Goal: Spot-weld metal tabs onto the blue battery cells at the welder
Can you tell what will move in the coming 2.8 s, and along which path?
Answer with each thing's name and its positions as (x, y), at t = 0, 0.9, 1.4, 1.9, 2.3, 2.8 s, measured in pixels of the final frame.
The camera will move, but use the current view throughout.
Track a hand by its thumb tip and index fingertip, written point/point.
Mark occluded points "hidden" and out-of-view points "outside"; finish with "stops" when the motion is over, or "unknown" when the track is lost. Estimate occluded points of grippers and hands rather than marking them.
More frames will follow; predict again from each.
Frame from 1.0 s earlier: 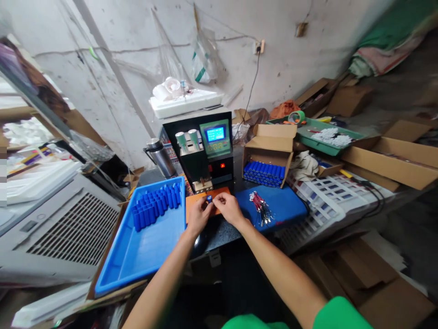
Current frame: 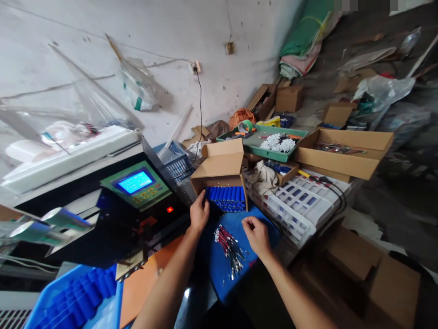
left hand: (208, 199)/(207, 190) outside outside/(139, 325) (139, 311)/(139, 296) (143, 307)/(139, 291) (145, 303)/(139, 293)
right hand: (244, 219)/(243, 223) (249, 222)/(248, 223) (208, 257)/(209, 249) (188, 267)/(182, 262) (190, 263)/(183, 258) (188, 262)/(183, 261)

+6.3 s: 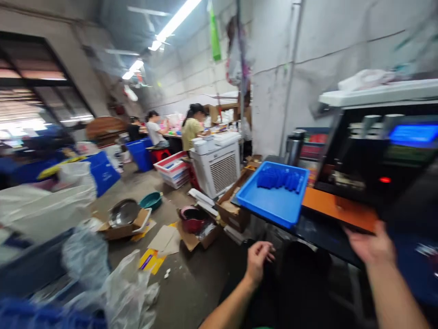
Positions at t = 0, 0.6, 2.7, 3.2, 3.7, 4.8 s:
blue battery cell: hidden hidden hidden (300, 179) (329, 213) (315, 209)
red and black wire lead with metal tabs: hidden hidden hidden outside (358, 215) (362, 221)
left hand: (271, 246)/(274, 248) (262, 179)/(258, 173) unknown
right hand: (381, 220)/(376, 212) (379, 212)/(367, 205) outside outside (369, 208)/(365, 215) (343, 222)/(342, 226)

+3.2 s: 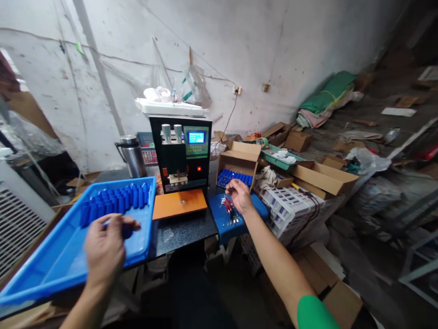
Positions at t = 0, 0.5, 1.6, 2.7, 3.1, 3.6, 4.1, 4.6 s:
blue battery cell: (123, 229) (171, 243) (159, 248) (182, 197) stops
red and black wire lead with metal tabs: (228, 190) (187, 231) (195, 230) (188, 195) stops
left hand: (138, 215)/(137, 216) (184, 233)/(186, 231) (168, 249)/(173, 244) (186, 200)/(187, 194) stops
right hand: (232, 182)/(233, 184) (190, 221)/(192, 227) (184, 241)/(186, 244) (189, 191)/(189, 194) (186, 191)/(185, 195) stops

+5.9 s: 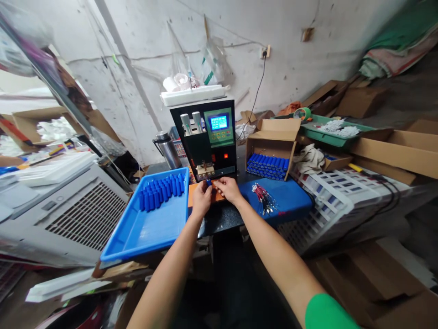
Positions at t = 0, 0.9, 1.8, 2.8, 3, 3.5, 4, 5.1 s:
left hand: (213, 185)/(214, 182) (216, 202)/(216, 205) (212, 195)/(212, 194) (212, 197)/(216, 190) (212, 197)/(216, 190) (212, 195)/(216, 188) (211, 190)/(214, 188) (211, 190)/(214, 187)

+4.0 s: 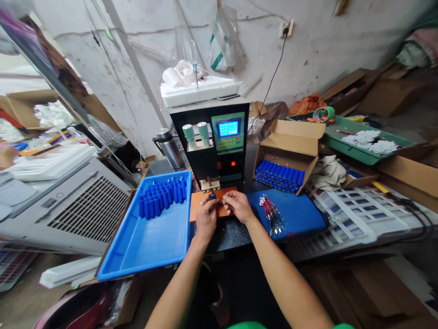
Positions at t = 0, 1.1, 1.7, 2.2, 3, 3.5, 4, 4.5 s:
red and black wire lead with metal tabs: (220, 200) (221, 201) (220, 200) (224, 198) (221, 196) (217, 193) stops
right hand: (223, 196)/(224, 199) (223, 197)/(225, 199) (222, 197)/(224, 199) (225, 193)/(226, 197) (223, 191)/(225, 194) (215, 190)/(218, 193) stops

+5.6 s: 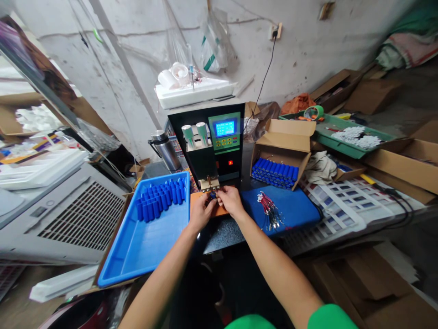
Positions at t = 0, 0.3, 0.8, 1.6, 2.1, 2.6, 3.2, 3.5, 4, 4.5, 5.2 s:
blue battery cell: (212, 196) (212, 196) (212, 195) (213, 197) (223, 194) (259, 156) (253, 158) hidden hidden hidden hidden
right hand: (215, 190)/(216, 194) (214, 189)/(217, 193) (214, 190)/(217, 194) (220, 198)/(221, 196) (220, 195)/(223, 191) (255, 157)/(258, 154) (250, 159)/(253, 155) (259, 163)/(258, 157) (260, 188)/(262, 191) (251, 161)/(252, 158) (253, 157)/(255, 155)

